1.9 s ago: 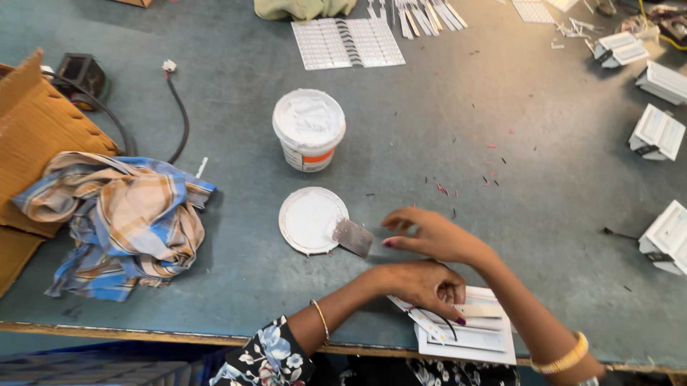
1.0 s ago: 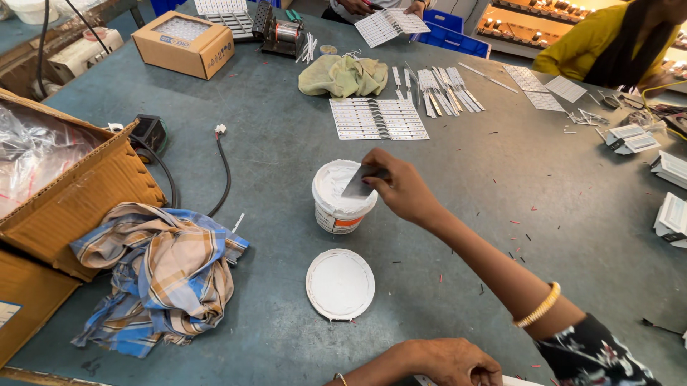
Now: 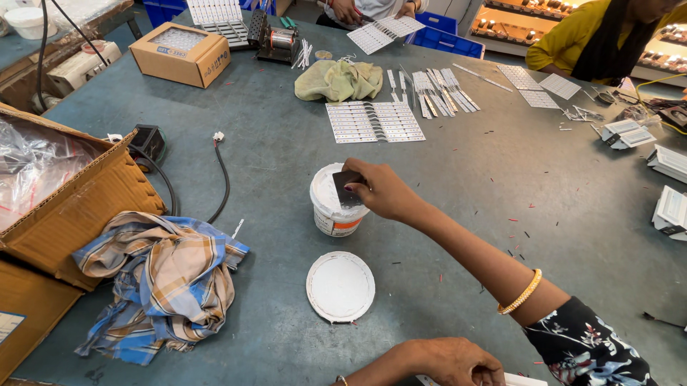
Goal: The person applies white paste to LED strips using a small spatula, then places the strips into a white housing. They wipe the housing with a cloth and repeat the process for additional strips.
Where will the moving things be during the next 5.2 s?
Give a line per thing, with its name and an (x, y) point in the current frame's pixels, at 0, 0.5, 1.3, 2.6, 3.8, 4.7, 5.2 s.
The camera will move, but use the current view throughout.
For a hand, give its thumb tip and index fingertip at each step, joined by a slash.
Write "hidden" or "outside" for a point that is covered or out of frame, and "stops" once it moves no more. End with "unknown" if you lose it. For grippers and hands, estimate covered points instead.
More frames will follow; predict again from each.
small flat metal spatula: (348, 190) (352, 177) (546, 316) outside outside stops
white LED strip: (517, 381) (515, 380) outside outside outside stops
right hand: (343, 184)/(340, 172) (340, 166)/(344, 157) (574, 338)/(603, 330) outside outside outside outside

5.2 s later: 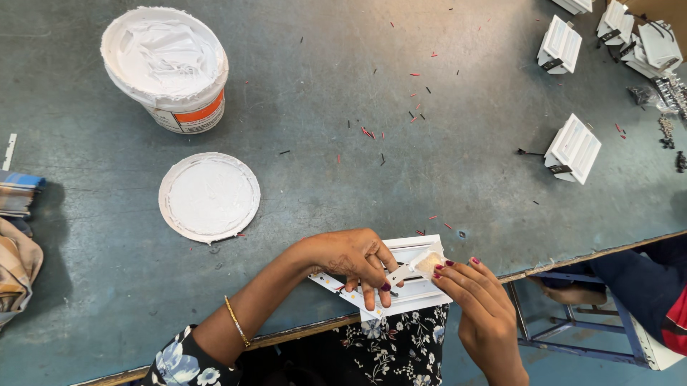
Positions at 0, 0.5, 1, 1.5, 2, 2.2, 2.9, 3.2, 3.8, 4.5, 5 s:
small flat metal spatula: (432, 266) (438, 256) (445, 262) (445, 263) (424, 278) (416, 284) (412, 288) (415, 291) (420, 283) (421, 288) (429, 278)
white LED strip: (408, 269) (408, 267) (410, 265) (412, 264) (412, 266) (413, 266) (416, 266) (415, 266) (418, 267) (421, 266) (422, 261)
left hand: (377, 282)/(392, 276) (378, 284)/(389, 288) (378, 283)/(390, 283) (380, 283)/(390, 286) (381, 287)/(403, 287) (376, 287)/(403, 286) (384, 288)/(406, 289) (381, 287)/(406, 289) (381, 288)/(410, 288) (390, 290)/(419, 291) (392, 286)/(421, 284)
right hand: (464, 290)/(439, 273) (468, 279)/(447, 261) (477, 286)/(454, 268) (475, 290)/(455, 272) (446, 307)/(431, 291) (435, 311)/(421, 296) (429, 320)/(414, 301) (430, 319)/(422, 304) (449, 305)/(429, 292) (452, 310)/(431, 297) (463, 297)/(440, 285)

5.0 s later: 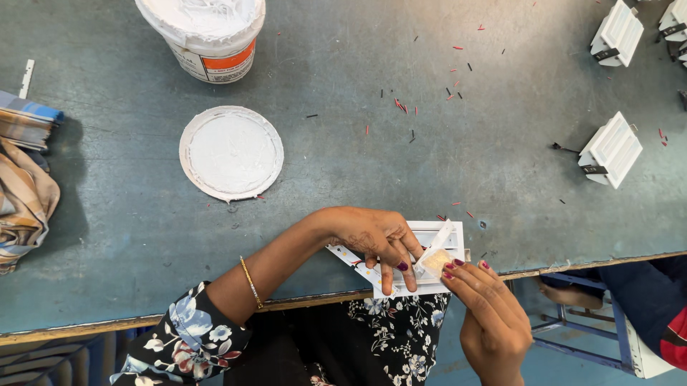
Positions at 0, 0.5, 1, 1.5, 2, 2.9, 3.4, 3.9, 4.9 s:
small flat metal spatula: (439, 265) (431, 269) (434, 271) (433, 271) (434, 272) (464, 245) (454, 239) (461, 241) (431, 250)
white LED strip: (434, 247) (434, 248) (433, 247) (433, 245) (434, 250) (427, 240) (425, 237) (425, 234) (420, 246)
left hand: (399, 268)/(429, 269) (400, 266)/(428, 270) (409, 257)/(421, 269) (420, 246)/(421, 260) (418, 246)/(417, 258) (417, 282)/(398, 259) (409, 260)/(408, 258) (422, 270)/(398, 268) (396, 267)/(407, 271)
right hand: (471, 288)/(451, 273) (464, 294)/(444, 280) (461, 298)/(445, 283) (461, 294)/(445, 282) (463, 293)/(448, 282) (485, 266)/(479, 251) (474, 263)/(468, 246) (480, 264)/(473, 246) (432, 278)/(428, 262)

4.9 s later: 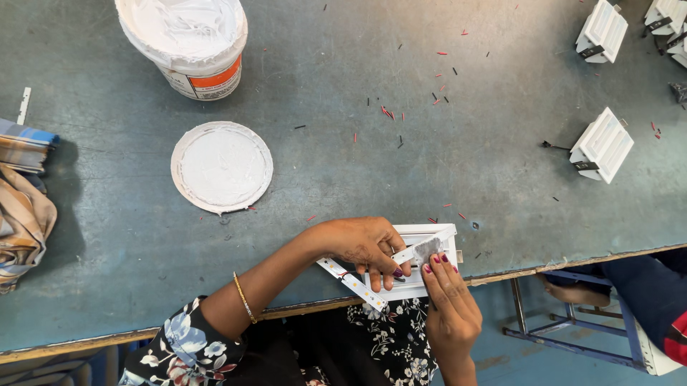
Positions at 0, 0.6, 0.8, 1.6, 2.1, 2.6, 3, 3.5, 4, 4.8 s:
small flat metal spatula: (428, 253) (441, 260) (435, 257) (434, 268) (449, 253) (447, 265) (442, 262) (425, 273) (421, 272) (418, 267)
right hand: (431, 280)/(425, 265) (461, 287)/(448, 271) (455, 282)/(440, 266) (452, 294)/(437, 277) (464, 282)/(452, 261) (457, 293)/(448, 273) (455, 293)/(444, 273) (442, 302)/(430, 282) (441, 299)/(427, 280) (439, 299)/(425, 278)

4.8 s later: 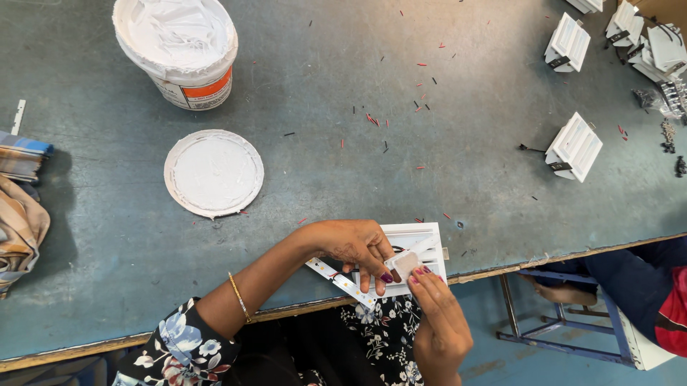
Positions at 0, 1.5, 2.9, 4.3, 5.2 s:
small flat metal spatula: (409, 268) (405, 274) (280, 176) (273, 174) (273, 174)
white LED strip: (409, 253) (409, 249) (420, 244) (413, 231) (405, 234)
left hand: (384, 276)/(394, 278) (376, 272)/(393, 278) (400, 276)/(405, 276) (382, 230)/(387, 215) (373, 244)/(371, 227)
right hand: (430, 298)/(416, 278) (425, 301)/(411, 287) (290, 166)/(293, 150) (450, 236)/(440, 245) (441, 232)/(436, 244)

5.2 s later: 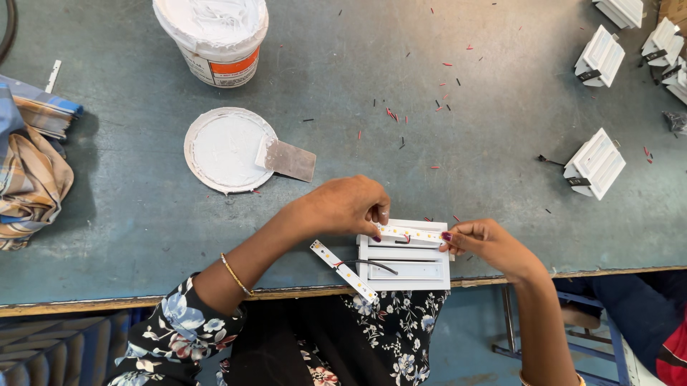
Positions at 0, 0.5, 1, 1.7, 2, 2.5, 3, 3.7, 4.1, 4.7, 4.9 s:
white LED strip: (411, 234) (410, 237) (410, 235) (410, 236) (409, 234) (411, 235) (409, 238) (412, 236) (412, 236) (404, 229) (399, 227)
right hand: (447, 236)/(440, 248) (443, 238)/(444, 235) (443, 237)/(440, 232) (442, 240)/(439, 226) (440, 240)/(439, 228) (439, 239)/(431, 217) (433, 239)/(429, 199) (430, 241)/(425, 204) (432, 243)/(423, 203) (423, 237)/(413, 191) (416, 235)/(408, 187)

